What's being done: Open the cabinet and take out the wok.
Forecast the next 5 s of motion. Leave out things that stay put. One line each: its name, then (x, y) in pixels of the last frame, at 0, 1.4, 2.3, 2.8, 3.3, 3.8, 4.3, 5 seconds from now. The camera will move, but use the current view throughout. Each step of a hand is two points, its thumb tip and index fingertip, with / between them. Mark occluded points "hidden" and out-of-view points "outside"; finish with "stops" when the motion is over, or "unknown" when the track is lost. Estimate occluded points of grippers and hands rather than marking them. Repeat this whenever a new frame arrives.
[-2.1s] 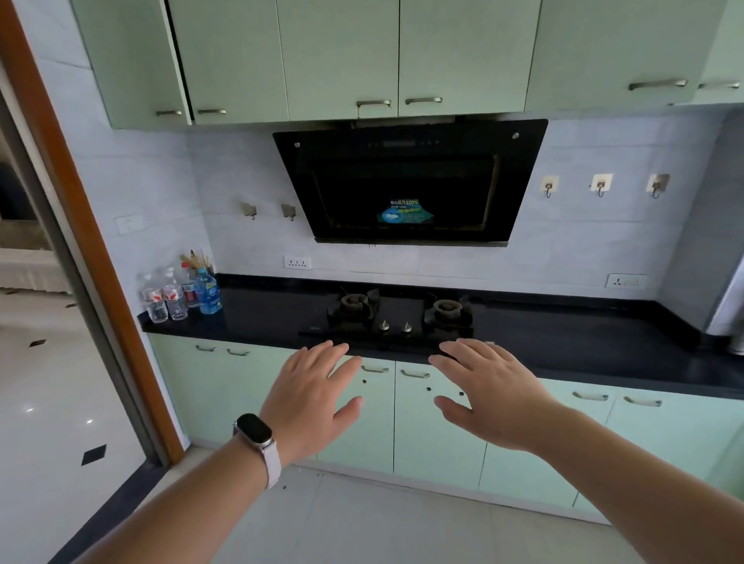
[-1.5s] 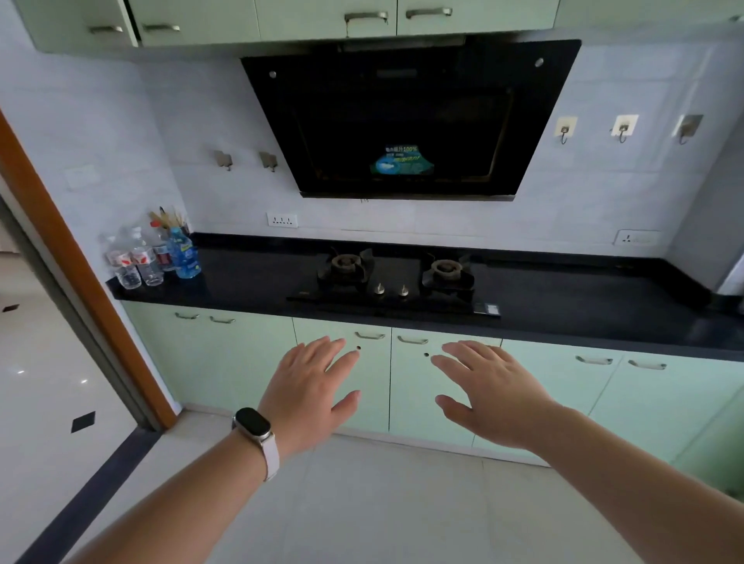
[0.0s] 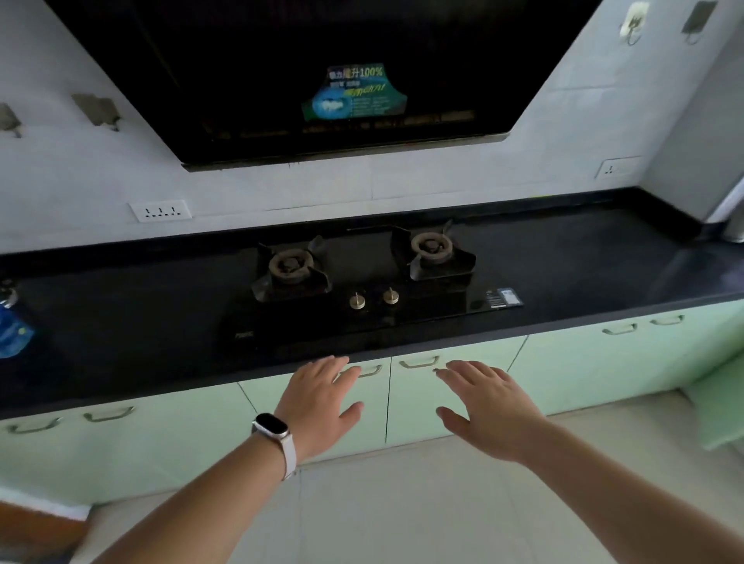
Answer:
mint green cabinet door: (432, 401) (448, 391) (454, 419) (493, 444) (515, 451) (531, 435) stops
left hand: (357, 408)/(349, 383) (386, 361)/(387, 338) (381, 359)/(387, 340) (386, 366)/(389, 338) (384, 360)/(385, 332) (384, 364)/(389, 340) stops
right hand: (439, 408)/(439, 372) (404, 379)/(411, 365) (434, 428)/(445, 419) (492, 471)/(507, 467) (554, 479)/(567, 473) (464, 434)/(466, 425) (388, 379)/(398, 360) (378, 356)/(381, 348)

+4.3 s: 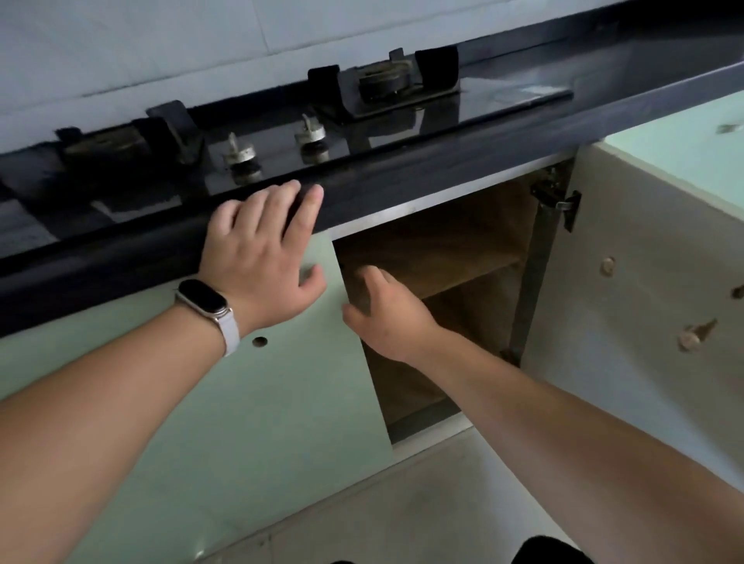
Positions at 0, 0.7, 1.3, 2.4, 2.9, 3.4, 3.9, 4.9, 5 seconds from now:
black wok with long handle: hidden hidden hidden (371, 267) (368, 271) (390, 267) (421, 263) (471, 346) (475, 352)
right hand: (342, 302)/(355, 264) (317, 269)/(323, 259) (316, 239)/(311, 212) (441, 346)/(450, 345) (424, 344)/(432, 342) (463, 345)/(471, 344) (527, 362)/(535, 366) (685, 522)/(705, 536) (712, 554)/outside

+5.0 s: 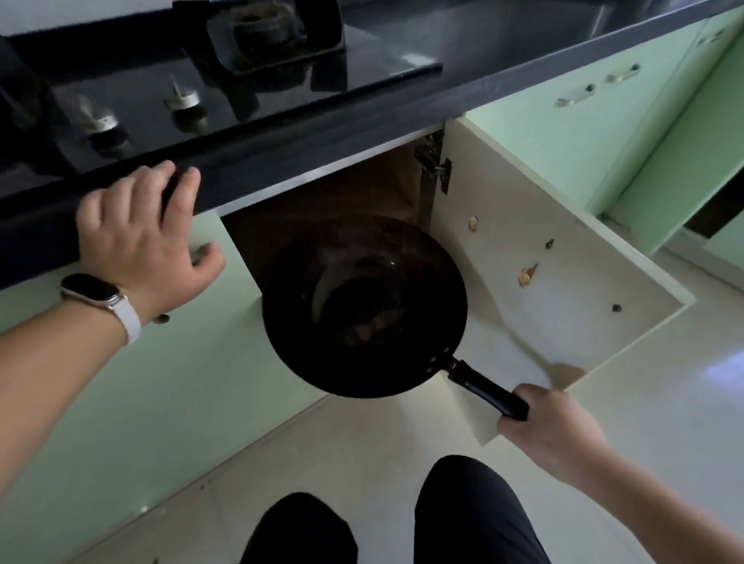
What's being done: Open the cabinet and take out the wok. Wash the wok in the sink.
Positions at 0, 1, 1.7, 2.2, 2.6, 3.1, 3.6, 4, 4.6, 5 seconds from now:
black wok with long handle: (365, 306) (532, 155) hidden hidden outside outside outside outside outside outside
left hand: (202, 233)/(181, 168) (79, 145)/(131, 128) unknown

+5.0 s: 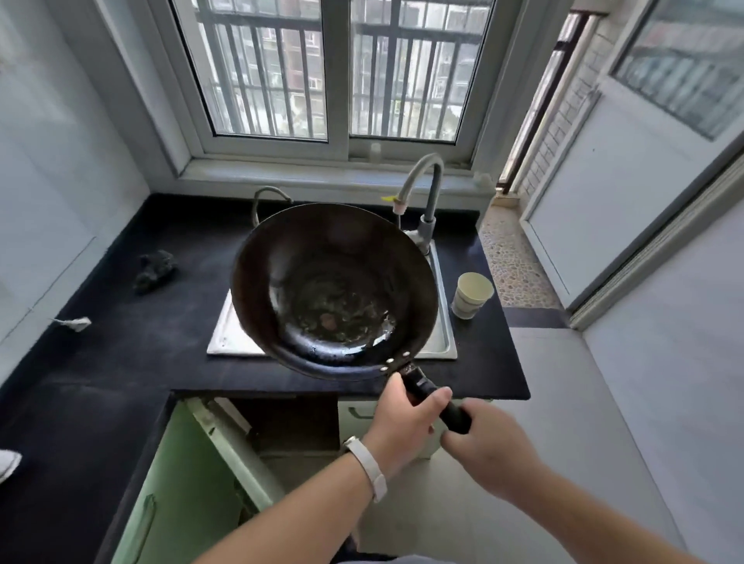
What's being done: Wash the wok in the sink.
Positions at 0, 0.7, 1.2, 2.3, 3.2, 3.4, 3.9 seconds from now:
black wok with long handle: (335, 292) (348, 268) (359, 268) (349, 253) (360, 270) (358, 272) (357, 277)
left hand: (447, 391)/(427, 391) (437, 335)/(421, 342) (446, 312)/(434, 322) (364, 221)/(362, 220) (396, 221)/(401, 213) (394, 220)/(402, 212) (386, 221)/(393, 222)
right hand: (449, 434)/(465, 439) (439, 366)/(449, 369) (455, 338)/(460, 334) (430, 321)/(435, 322) (439, 330)/(442, 330) (440, 332)/(444, 331) (443, 336)/(446, 337)

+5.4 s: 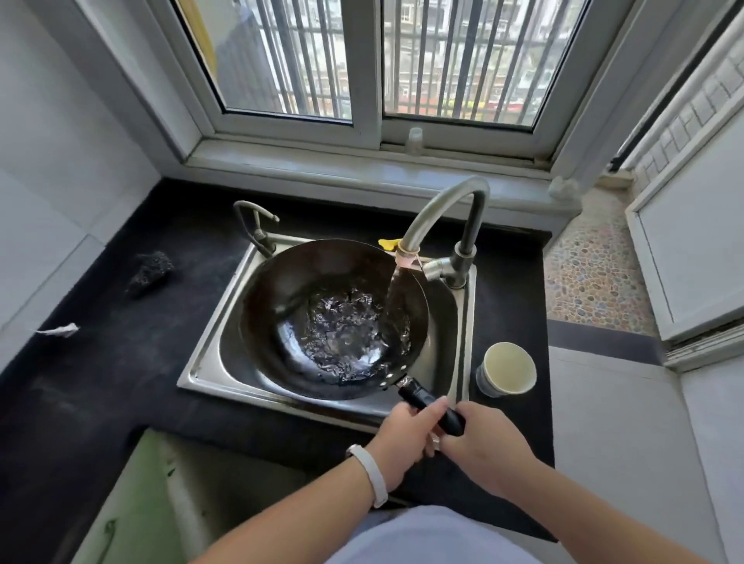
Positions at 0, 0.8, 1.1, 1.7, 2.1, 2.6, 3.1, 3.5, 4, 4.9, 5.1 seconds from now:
black wok with long handle: (335, 321) (337, 314) (339, 309) (343, 300) (349, 312) (330, 328) (318, 321) (311, 303) (320, 296) (335, 282) (334, 295)
left hand: (446, 402)/(438, 420) (441, 388)/(427, 398) (442, 390)/(428, 398) (445, 382)/(428, 387) (446, 385)/(430, 392) (423, 403)/(408, 413) (401, 411)/(390, 421) (399, 408)/(392, 412) (407, 399)/(398, 404) (424, 370)/(415, 368) (425, 369)/(414, 373)
right hand: (438, 435)/(448, 436) (440, 425)/(448, 418) (436, 423)/(445, 413) (436, 411)/(453, 410) (439, 411)/(452, 411) (417, 442)/(428, 445) (404, 462)/(395, 460) (394, 464)/(388, 457) (409, 450)/(421, 451) (430, 425)/(445, 413) (433, 428)/(445, 411)

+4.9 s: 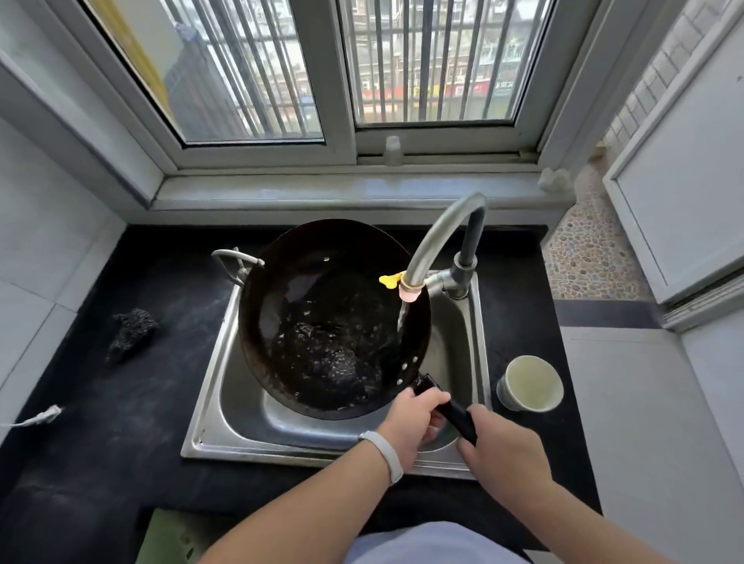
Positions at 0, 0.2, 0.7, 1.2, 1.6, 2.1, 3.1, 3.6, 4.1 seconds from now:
black wok with long handle: (335, 319) (336, 333) (331, 363) (344, 372) (346, 364) (332, 355) (345, 363) (333, 376) (322, 395)
left hand: (445, 399)/(435, 398) (446, 398)/(435, 404) (434, 417)/(425, 428) (435, 433)/(427, 450) (435, 443)/(432, 451) (432, 437)/(418, 442) (451, 442)/(440, 458) (456, 438)/(457, 453) (459, 434)/(455, 445)
right hand: (461, 459)/(475, 445) (466, 463)/(476, 443) (446, 454)/(456, 448) (450, 487)/(451, 485) (455, 505)/(450, 507) (456, 509)/(449, 503) (472, 503)/(481, 499) (455, 490)/(481, 494) (454, 485)/(493, 498)

